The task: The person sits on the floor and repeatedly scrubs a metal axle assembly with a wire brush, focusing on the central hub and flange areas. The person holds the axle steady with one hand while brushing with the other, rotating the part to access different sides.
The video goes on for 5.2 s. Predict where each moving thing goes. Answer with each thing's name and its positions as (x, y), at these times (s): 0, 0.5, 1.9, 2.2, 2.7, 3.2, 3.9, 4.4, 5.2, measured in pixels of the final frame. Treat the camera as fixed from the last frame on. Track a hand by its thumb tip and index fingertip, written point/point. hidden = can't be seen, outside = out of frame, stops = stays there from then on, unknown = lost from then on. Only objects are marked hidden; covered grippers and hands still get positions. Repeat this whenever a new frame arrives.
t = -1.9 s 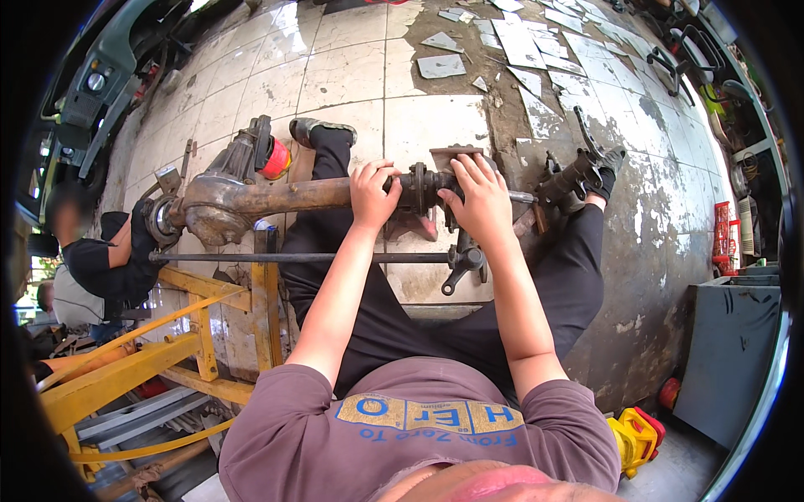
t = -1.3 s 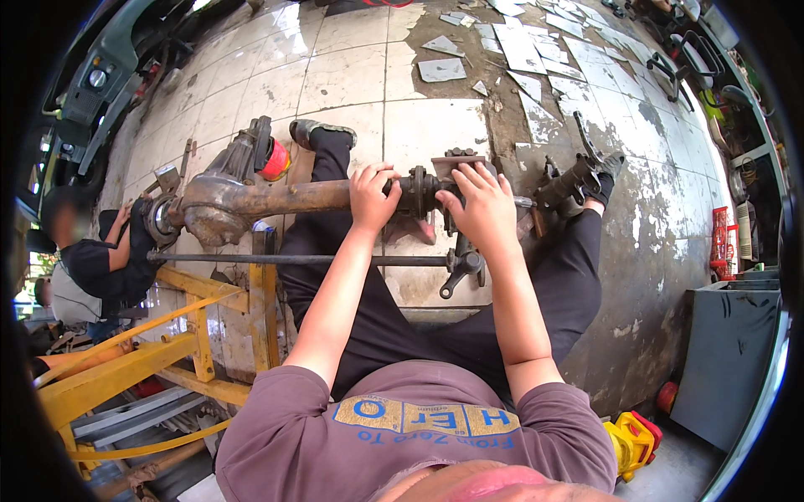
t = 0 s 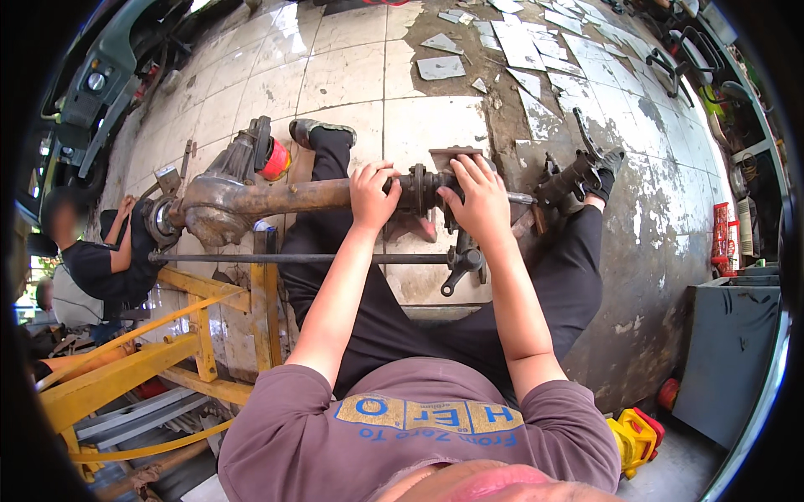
folded brown sandpaper: (456, 157) (455, 158) (457, 162) (457, 159) (496, 157) (500, 151) (484, 160) (500, 158) (532, 217)
right hand: (437, 189)/(454, 160) (443, 189)/(456, 162) (441, 190)/(457, 163) (441, 189)/(457, 166) (501, 172)/(497, 163) (496, 171)/(490, 159) (483, 176)/(478, 161) (498, 174)/(495, 160) (540, 217)/(544, 202)

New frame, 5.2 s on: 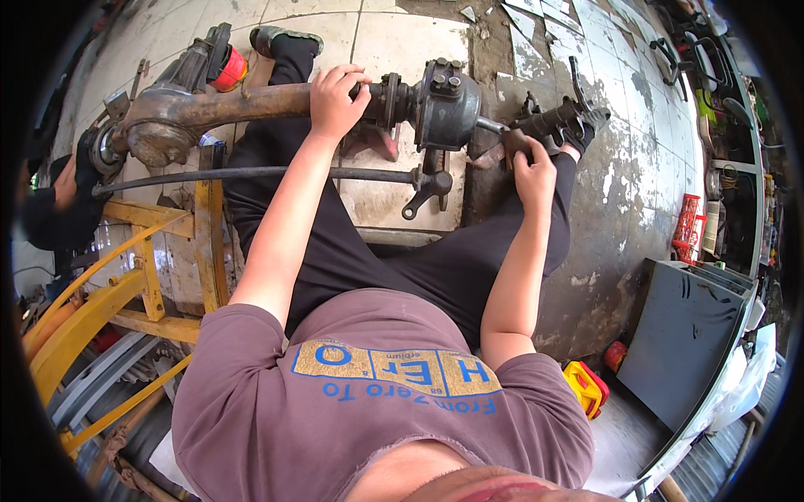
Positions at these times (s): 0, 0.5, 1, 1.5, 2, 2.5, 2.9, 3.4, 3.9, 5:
folded brown sandpaper: (516, 146) (458, 179) (461, 181) stops
wooden-handled wire brush: (446, 178) (446, 178) (446, 177) (488, 177) (465, 93) (507, 81) (477, 67) (488, 59) (499, 69) (503, 70)
right hand: (517, 150)/(524, 136) (462, 177)/(456, 168) (444, 177)/(450, 175) (491, 192)/(498, 193) (501, 131)/(502, 96) (531, 102)/(529, 80) (513, 105)/(512, 79) (510, 98)/(508, 74) (523, 100)/(523, 75) (525, 104)/(523, 80)

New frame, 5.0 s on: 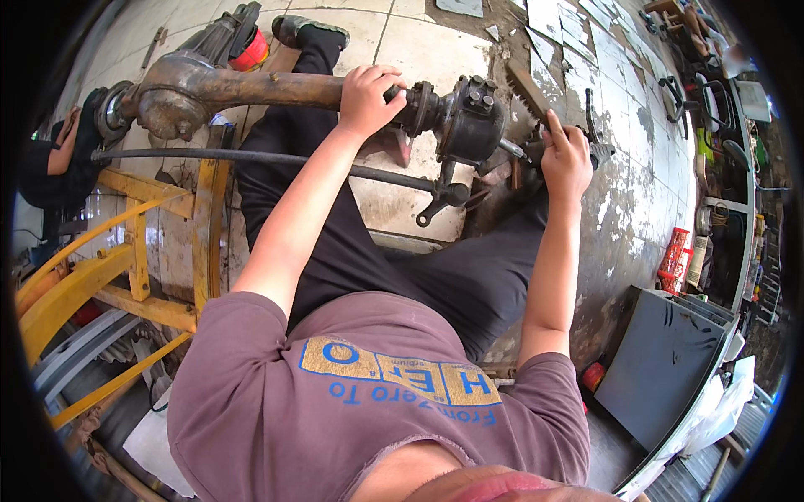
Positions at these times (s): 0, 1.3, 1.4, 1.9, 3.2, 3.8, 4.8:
folded brown sandpaper: (477, 198) (477, 198) (477, 198) (477, 198) hidden (463, 185) (429, 183)
wooden-handled wire brush: (535, 102) (512, 111) (517, 110) (535, 96) (451, 181) (442, 182) hidden
left hand: (403, 94)/(402, 88) (403, 99)/(403, 95) (404, 99)/(404, 95) (402, 95)/(402, 88) (392, 93)/(396, 85) (379, 94)/(383, 86) (437, 199)/(449, 170)
right hand: (545, 134)/(548, 112) (527, 149)/(530, 126) (524, 150)/(527, 126) (537, 137)/(547, 115) (462, 191)/(457, 195) (463, 198)/(467, 192) (449, 192)/(454, 186)

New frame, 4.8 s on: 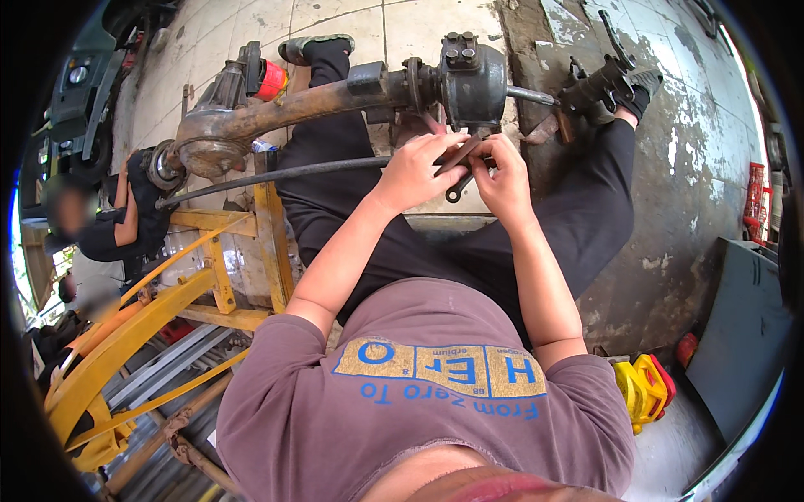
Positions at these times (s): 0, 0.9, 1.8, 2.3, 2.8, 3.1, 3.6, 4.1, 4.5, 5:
folded brown sandpaper: (459, 156) (455, 134) (488, 96) (484, 90) (485, 91) (482, 84) (486, 96) (487, 104) (484, 82) (485, 95)
left hand: (460, 170)/(463, 136) (443, 144)/(446, 125) (397, 90)/(384, 69) (411, 97)/(403, 76) (418, 101)/(416, 80) (417, 96)/(415, 75) (418, 99)/(415, 78) (420, 106)/(417, 85) (418, 96)/(415, 76) (417, 98)/(415, 78)
right hand: (471, 160)/(473, 152) (478, 153)/(463, 135) (470, 141)/(468, 102) (456, 132)/(467, 93) (455, 131)/(467, 95) (453, 125)/(463, 90) (454, 132)/(465, 94) (457, 142)/(468, 103) (458, 121)/(465, 83) (457, 133)/(468, 98)

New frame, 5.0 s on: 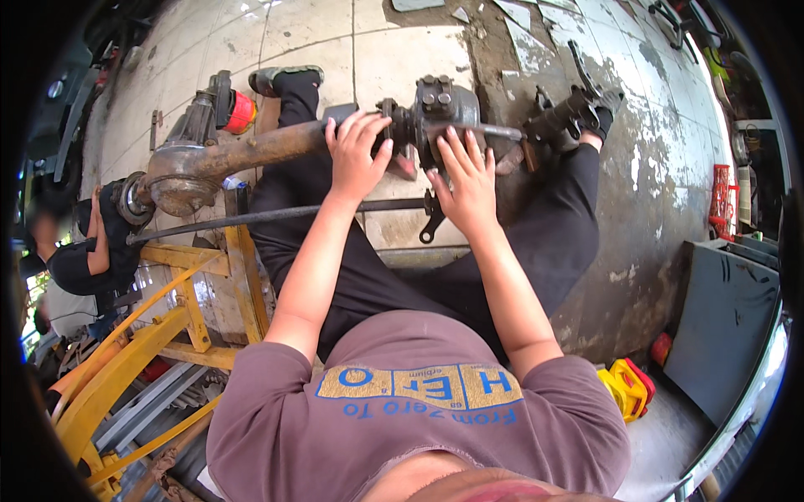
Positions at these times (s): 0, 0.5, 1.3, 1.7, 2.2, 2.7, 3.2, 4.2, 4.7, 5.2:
right hand: (429, 173)/(440, 138) (434, 175)/(441, 140) (438, 167)/(443, 139) (436, 166)/(441, 138) (444, 161)/(445, 140) (438, 161)/(440, 136) (435, 156)/(440, 130) (439, 165)/(442, 142) stops

